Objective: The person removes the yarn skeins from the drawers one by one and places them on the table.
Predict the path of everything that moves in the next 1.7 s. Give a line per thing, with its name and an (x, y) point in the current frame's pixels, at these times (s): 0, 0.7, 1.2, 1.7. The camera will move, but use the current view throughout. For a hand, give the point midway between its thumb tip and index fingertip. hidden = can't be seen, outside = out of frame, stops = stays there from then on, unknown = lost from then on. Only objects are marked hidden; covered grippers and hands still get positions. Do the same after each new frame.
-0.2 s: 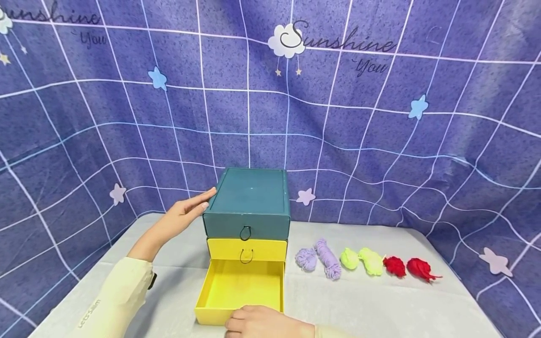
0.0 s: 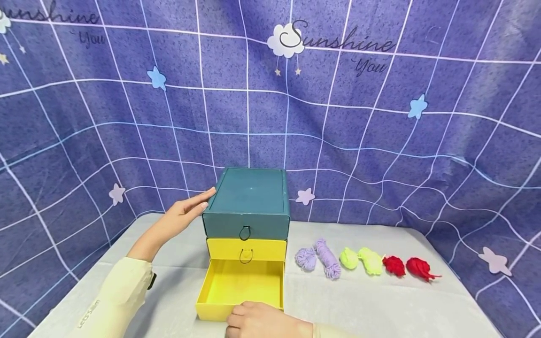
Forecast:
yellow drawer with black loop handle: (242, 289) (245, 275) (246, 269) hidden
right hand: outside (234, 300) (237, 286) unknown

